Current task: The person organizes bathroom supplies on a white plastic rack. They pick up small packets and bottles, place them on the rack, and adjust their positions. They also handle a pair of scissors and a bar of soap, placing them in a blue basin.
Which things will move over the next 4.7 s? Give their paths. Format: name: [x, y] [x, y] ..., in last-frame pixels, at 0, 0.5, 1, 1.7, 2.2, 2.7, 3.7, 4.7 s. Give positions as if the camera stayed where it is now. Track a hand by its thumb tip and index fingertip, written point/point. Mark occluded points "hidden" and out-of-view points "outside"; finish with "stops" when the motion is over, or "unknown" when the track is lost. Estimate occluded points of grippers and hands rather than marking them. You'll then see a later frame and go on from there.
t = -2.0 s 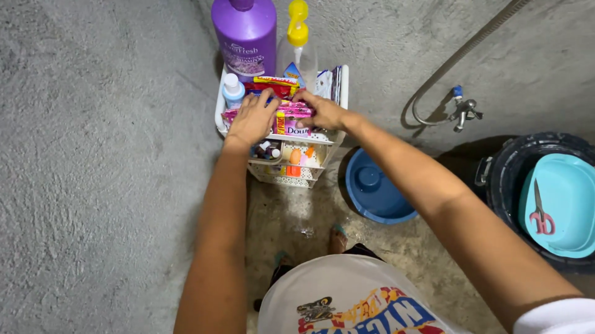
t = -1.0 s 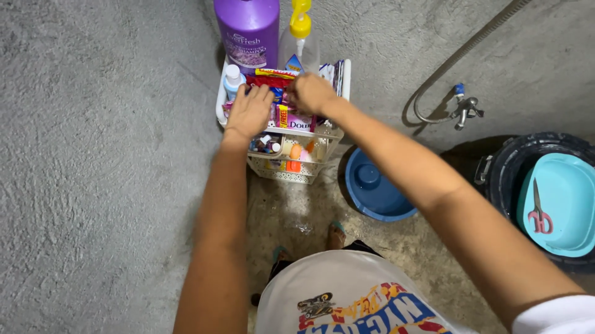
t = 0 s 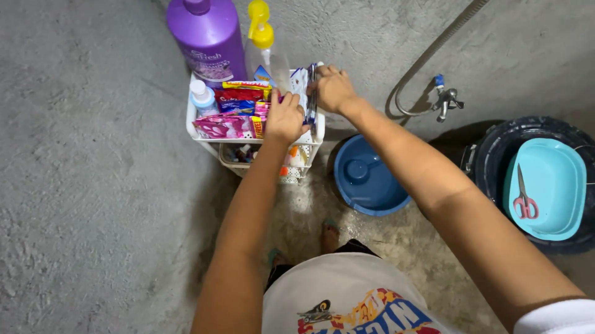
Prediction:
bunch of pink Downy sachets: [249, 124] [247, 126] [247, 125] [248, 121] [241, 120] [239, 118] [239, 117] [245, 110]
bunch of white and dark blue sachets: [306, 88] [303, 92] [302, 95] [303, 79] [291, 66] [291, 78] [295, 97] [301, 98]
left hand: [309, 127]/[298, 110] [297, 118]/[294, 118] [298, 123]/[296, 120] [311, 126]/[305, 98] [304, 116]/[299, 92] [296, 133]/[296, 106] [291, 124]/[288, 113] [288, 124]/[290, 117]
right hand: [314, 92]/[310, 93] [310, 94]/[304, 95] [310, 96]/[309, 95] [313, 56]/[310, 51] [295, 61]/[297, 64] [293, 63]/[295, 65] [290, 77]/[289, 76] [299, 77]/[295, 66]

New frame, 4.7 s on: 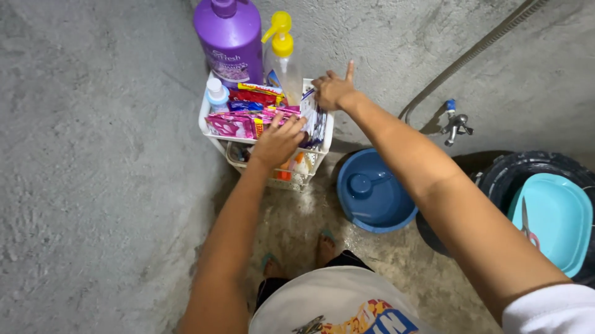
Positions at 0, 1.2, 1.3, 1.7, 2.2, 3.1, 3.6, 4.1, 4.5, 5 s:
left hand: [298, 140]/[300, 135] [292, 138]/[292, 135] [293, 137]/[293, 134] [293, 142]/[295, 135] [298, 145]/[302, 139] [278, 144]/[294, 124] [230, 145]/[241, 124] [240, 180]/[242, 169] [236, 184]/[232, 169] [244, 165]/[240, 147]
right hand: [313, 96]/[311, 85] [319, 97]/[314, 94] [318, 99]/[314, 97] [318, 103]/[314, 102] [332, 111]/[318, 110] [316, 128]/[331, 106] [303, 131]/[304, 120] [256, 168]/[261, 164] [253, 162]/[256, 163] [248, 160]/[241, 153]

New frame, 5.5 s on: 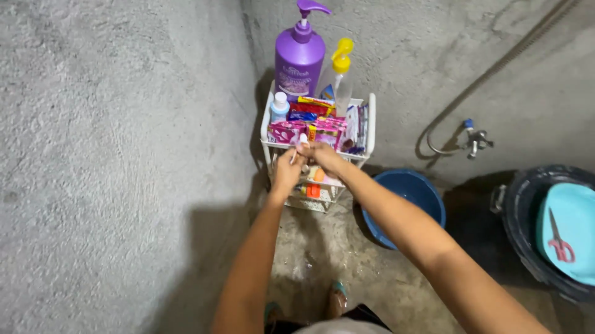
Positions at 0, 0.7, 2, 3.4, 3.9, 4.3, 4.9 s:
orange toothpaste tube with white cap: [301, 148] [301, 132] [296, 121] [288, 156] [327, 177] [314, 164] hidden
left hand: [305, 156]/[305, 157] [306, 144]/[310, 147] [294, 142]/[300, 139] [278, 167]/[284, 164] [295, 182]/[291, 175] [297, 165]/[295, 168] [277, 154]/[274, 150]
right hand: [296, 149]/[295, 151] [303, 129]/[301, 127] [292, 119]/[296, 126] [292, 153]/[294, 138] [331, 174]/[336, 172] [319, 167]/[323, 162] [299, 171]/[301, 161]

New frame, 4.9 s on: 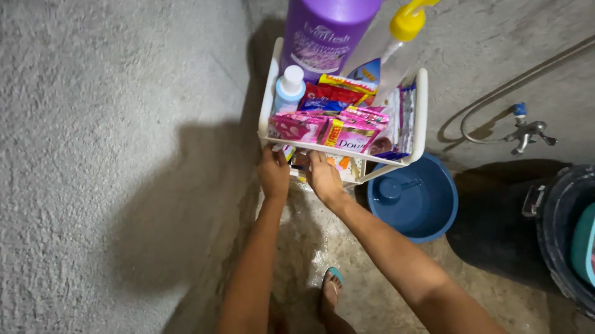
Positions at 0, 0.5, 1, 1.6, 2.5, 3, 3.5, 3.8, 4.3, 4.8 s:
pink, white and yellow soap wrapper: [284, 151] [290, 158] [273, 188] [244, 235] outside outside outside outside outside hidden
left hand: [279, 150]/[275, 145] [283, 155]/[273, 146] [271, 183]/[267, 176] [213, 236]/[219, 221] outside outside outside outside outside outside
right hand: [307, 172]/[310, 159] [292, 166]/[296, 159] [276, 193]/[283, 192] [238, 231]/[230, 218] outside outside outside outside outside outside

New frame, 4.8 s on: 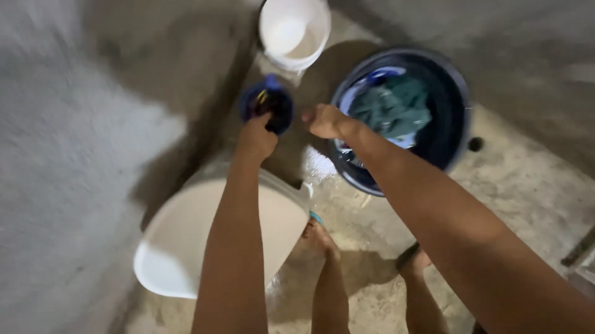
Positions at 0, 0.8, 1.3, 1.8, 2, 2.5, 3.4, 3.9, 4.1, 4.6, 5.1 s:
left hand: [271, 132]/[268, 113] outside outside outside outside outside outside outside outside outside outside
right hand: [312, 125]/[307, 124] outside outside outside outside outside outside outside outside outside outside

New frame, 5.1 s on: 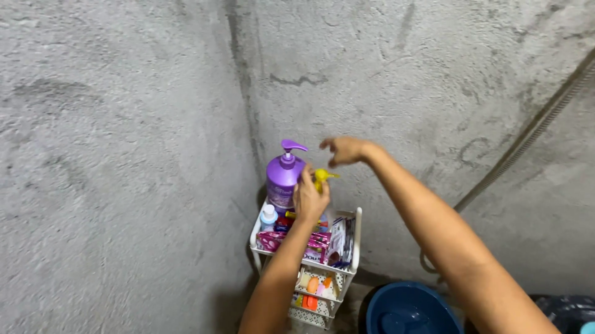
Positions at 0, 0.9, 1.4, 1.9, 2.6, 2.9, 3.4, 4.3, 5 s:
purple pump shampoo bottle: [284, 181] [293, 182] [294, 185] [298, 185] [287, 180] stops
bunch of red, yellow and blue sachets: [289, 221] [289, 221] [289, 221] [289, 221] [289, 221] [289, 221] [294, 223] [305, 226] [310, 221]
left hand: [323, 186]/[308, 167] [294, 175]/[277, 160] [299, 178]/[279, 163] [305, 178]/[283, 163] [282, 192]/[271, 178] [291, 228]/[296, 216] [294, 229]/[296, 218] [298, 224]/[300, 211] [436, 255]/[446, 246]
right hand: [328, 166]/[320, 148] [325, 188]/[317, 177] [280, 153]/[274, 148] [284, 154]/[279, 152] [352, 200]/[349, 201] [332, 236]/[331, 230] [322, 238]/[323, 240] [312, 221]/[308, 216] [465, 252]/[462, 245]

